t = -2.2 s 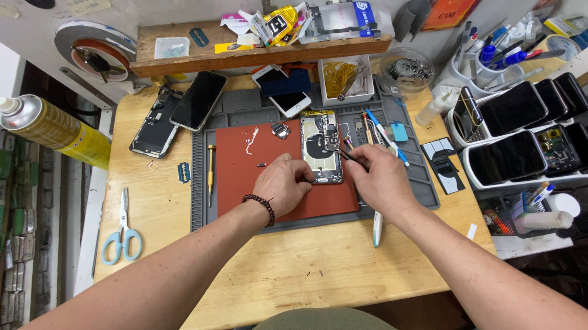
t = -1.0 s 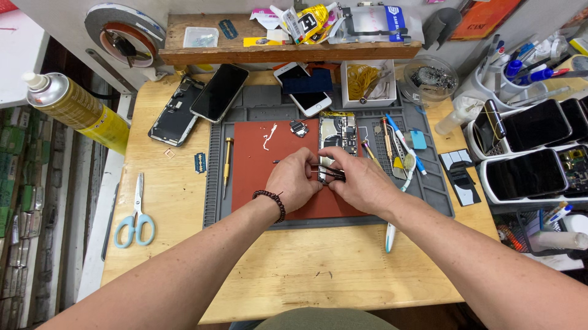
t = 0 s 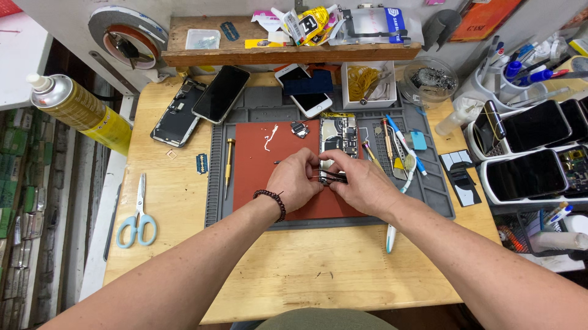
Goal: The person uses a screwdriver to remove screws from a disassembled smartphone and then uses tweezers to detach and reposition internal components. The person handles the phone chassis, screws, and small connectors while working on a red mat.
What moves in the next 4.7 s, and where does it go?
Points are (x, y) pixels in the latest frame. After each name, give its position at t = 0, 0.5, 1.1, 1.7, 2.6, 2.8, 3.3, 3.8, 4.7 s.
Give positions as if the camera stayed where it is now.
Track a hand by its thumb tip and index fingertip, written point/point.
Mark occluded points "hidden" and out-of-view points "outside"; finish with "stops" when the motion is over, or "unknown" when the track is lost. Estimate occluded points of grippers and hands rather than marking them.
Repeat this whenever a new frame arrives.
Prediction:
black tweezers: (333, 175) (365, 164) (363, 175) (371, 183) (389, 158) (381, 159) (382, 155) (406, 150) (436, 171)
left hand: (321, 187)/(315, 168) (304, 179)/(308, 161) (307, 176)/(307, 166) (308, 173)/(308, 165) (308, 175)/(308, 168) (304, 177)/(306, 170) (278, 165)/(276, 161) (277, 162)/(274, 164) (296, 170)/(296, 169)
right hand: (330, 185)/(323, 159) (357, 175)/(359, 164) (353, 182)/(354, 173) (358, 179)/(361, 172) (386, 168)/(390, 159) (378, 170)/(380, 164) (378, 165)/(382, 158) (402, 158)/(408, 153) (425, 172)/(433, 166)

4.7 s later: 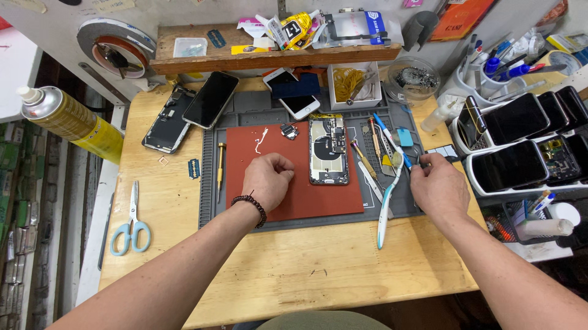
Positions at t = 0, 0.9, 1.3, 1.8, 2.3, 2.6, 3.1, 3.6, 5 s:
small black phone component: hidden (294, 173) (293, 175) (298, 175) (303, 175) (306, 175) (323, 172) (320, 177) (320, 182)
left hand: (289, 172)/(290, 171) (289, 174)/(294, 171) (287, 175)/(286, 164) (285, 178)/(291, 175) (288, 176)/(292, 171) (302, 176)/(301, 163) (320, 170)/(317, 155) (310, 183)/(314, 176) (317, 188)/(316, 179)
right hand: (415, 169)/(423, 162) (412, 167)/(426, 156) (368, 156)/(369, 152) (396, 155)/(397, 150) (361, 161)/(366, 154) (336, 166)/(333, 160) (328, 171)/(328, 168) (327, 179)/(331, 179) (328, 183)/(328, 178)

